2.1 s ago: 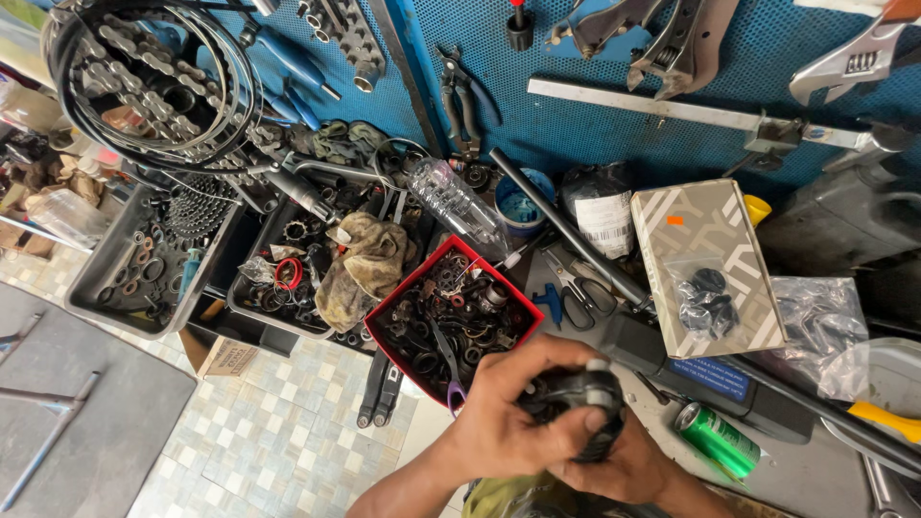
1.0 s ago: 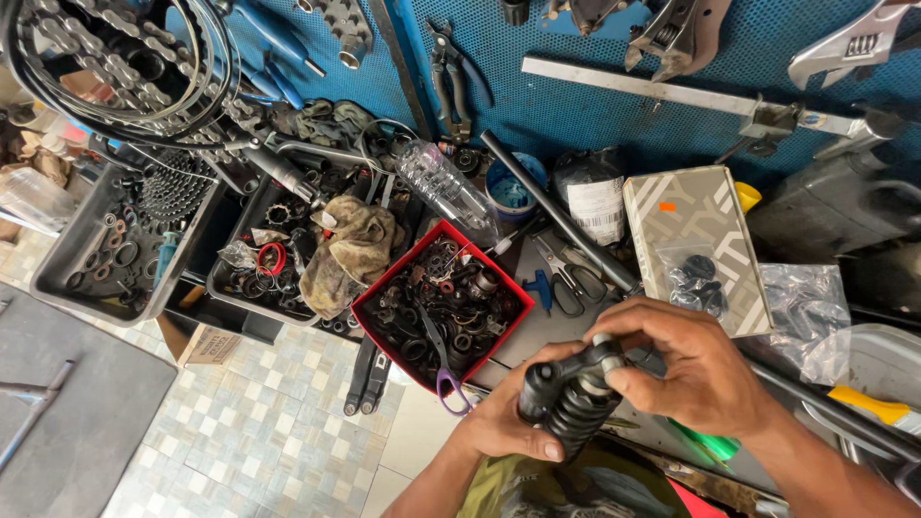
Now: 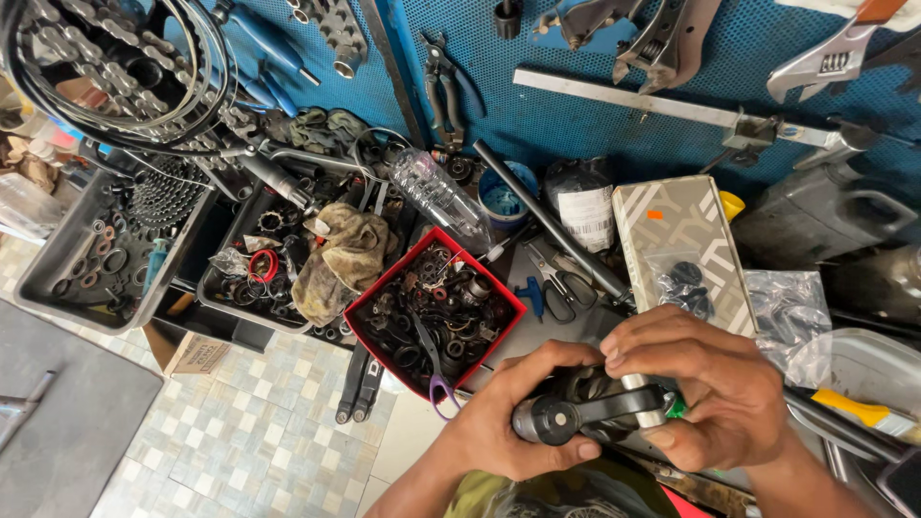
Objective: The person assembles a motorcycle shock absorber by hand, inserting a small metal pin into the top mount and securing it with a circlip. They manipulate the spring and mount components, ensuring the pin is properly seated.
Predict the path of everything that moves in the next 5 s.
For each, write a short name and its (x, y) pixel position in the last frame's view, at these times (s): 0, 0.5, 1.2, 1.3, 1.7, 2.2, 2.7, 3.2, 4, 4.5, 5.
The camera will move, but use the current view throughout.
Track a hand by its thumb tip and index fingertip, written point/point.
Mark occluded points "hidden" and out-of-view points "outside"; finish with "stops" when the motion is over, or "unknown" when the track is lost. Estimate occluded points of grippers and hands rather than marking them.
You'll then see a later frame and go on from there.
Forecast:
black coil-spring shock absorber: (593, 406) (616, 418) (598, 430) (591, 438) (589, 443) (589, 442) (588, 434) (541, 365) (520, 343) (539, 341) (540, 332)
small silver metal bushing: (651, 417) (679, 421) (653, 457) (644, 469) (649, 479) (652, 480) (632, 468) (564, 372) (545, 344) (566, 342) (565, 332)
small silver metal bushing: (633, 381) (654, 383) (635, 416) (625, 425) (634, 434) (637, 431) (617, 425) (557, 347) (537, 325) (557, 322) (558, 313)
left hand: (591, 458)/(592, 369) (605, 494)/(605, 367) (613, 466)/(605, 389) (611, 469)/(603, 393) (615, 474)/(615, 400) (614, 478)/(610, 400) (537, 516)/(555, 337) (565, 392)/(539, 331) (537, 361)/(521, 310) (560, 358)/(540, 317) (561, 353)/(541, 308)
right hand: (647, 430)/(625, 363) (689, 433)/(641, 363) (644, 456)/(623, 392) (640, 472)/(616, 407) (647, 488)/(621, 411) (658, 488)/(624, 411) (614, 457)/(608, 401) (566, 388)/(551, 334) (554, 361)/(537, 315) (579, 353)/(567, 313) (578, 343)/(568, 303)

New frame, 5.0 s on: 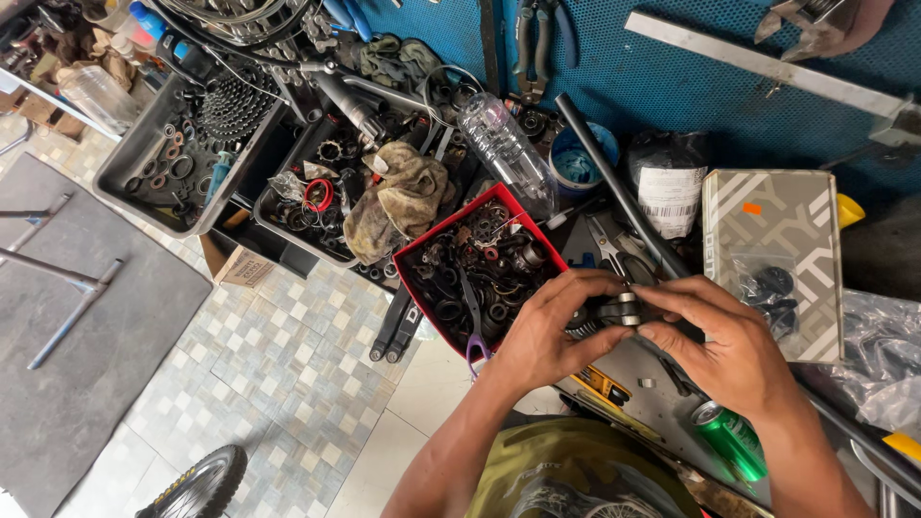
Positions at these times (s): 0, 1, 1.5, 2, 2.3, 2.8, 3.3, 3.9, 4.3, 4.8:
black coil-spring shock absorber: (604, 314) (591, 313) (591, 314) (594, 303) (582, 281) (578, 285) (593, 336) (610, 386) stops
small silver metal bushing: (630, 319) (616, 320) (614, 320) (619, 302) (612, 274) (610, 266) (701, 295) (728, 319) (728, 320) (735, 313)
small silver metal bushing: (627, 298) (611, 297) (610, 297) (611, 282) (598, 255) (581, 231) hidden hidden hidden hidden
left hand: (625, 341)/(613, 289) (611, 333)/(603, 286) (607, 332)/(601, 286) (608, 328)/(594, 273) (593, 298)/(580, 248) (579, 275)/(565, 223) (580, 281)/(573, 226) (603, 319)/(596, 252) (607, 316)/(597, 249) (615, 319)/(604, 248)
right hand: (643, 334)/(640, 289) (635, 334)/(629, 291) (631, 330)/(624, 289) (617, 316)/(635, 268) (602, 285)/(634, 266) (597, 278)/(628, 268) (693, 312)/(709, 288) (730, 336)/(739, 307) (728, 338)/(743, 303) (736, 332)/(745, 293)

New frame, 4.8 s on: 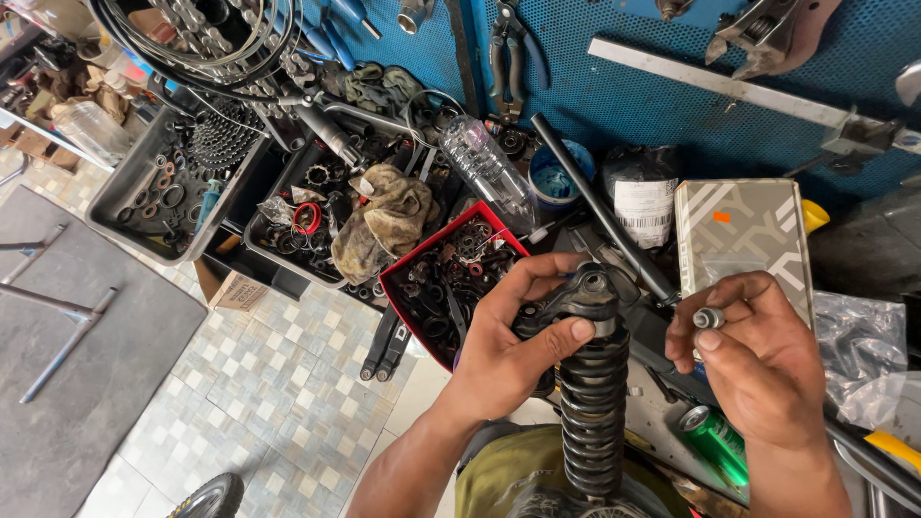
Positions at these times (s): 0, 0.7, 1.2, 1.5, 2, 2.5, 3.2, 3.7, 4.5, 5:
black coil-spring shock absorber: (591, 388) (592, 366) (591, 326) (593, 325) (593, 330) (604, 364) (612, 372) (648, 398) (637, 410) (634, 419)
small silver metal bushing: (707, 318) (655, 326) (634, 315) (635, 314) (677, 319) (695, 330) (664, 370) hidden hidden hidden
left hand: (588, 327)/(577, 260) (609, 346)/(586, 277) (617, 346)/(591, 282) (615, 347)/(595, 286) (608, 328)/(583, 269) (591, 303)/(590, 259) (597, 307)/(601, 263) (581, 316)/(642, 257) (602, 286)/(651, 307) (609, 290)/(648, 321)
right hand: (709, 336)/(715, 298) (647, 349)/(674, 314) (624, 335)/(661, 310) (627, 332)/(663, 310) (668, 340)/(693, 311) (706, 347)/(700, 316) (645, 386)/(630, 342) (637, 488)/(622, 411) (609, 503)/(613, 427) (605, 499)/(607, 419)

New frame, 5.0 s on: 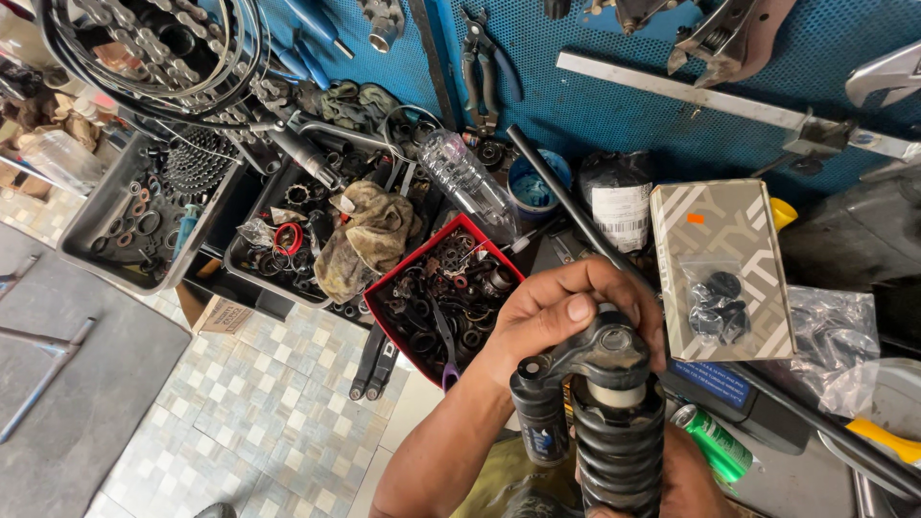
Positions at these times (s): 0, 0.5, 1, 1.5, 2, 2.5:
black coil-spring shock absorber: (616, 424) (622, 421) (622, 415) (629, 406) (629, 386) (610, 349)
small silver metal bushing: hidden hidden hidden (567, 246) (528, 245) hidden
left hand: (582, 302)/(622, 330) (582, 281)/(614, 313) (587, 277)/(615, 303) (553, 253)/(571, 231) (507, 250)/(523, 228) (657, 355)/(583, 258)
right hand: (593, 504)/(592, 423) (596, 502)/(592, 425) (599, 506)/(590, 425) (597, 480)/(605, 413) (587, 444)/(615, 375) (584, 401)/(646, 349)

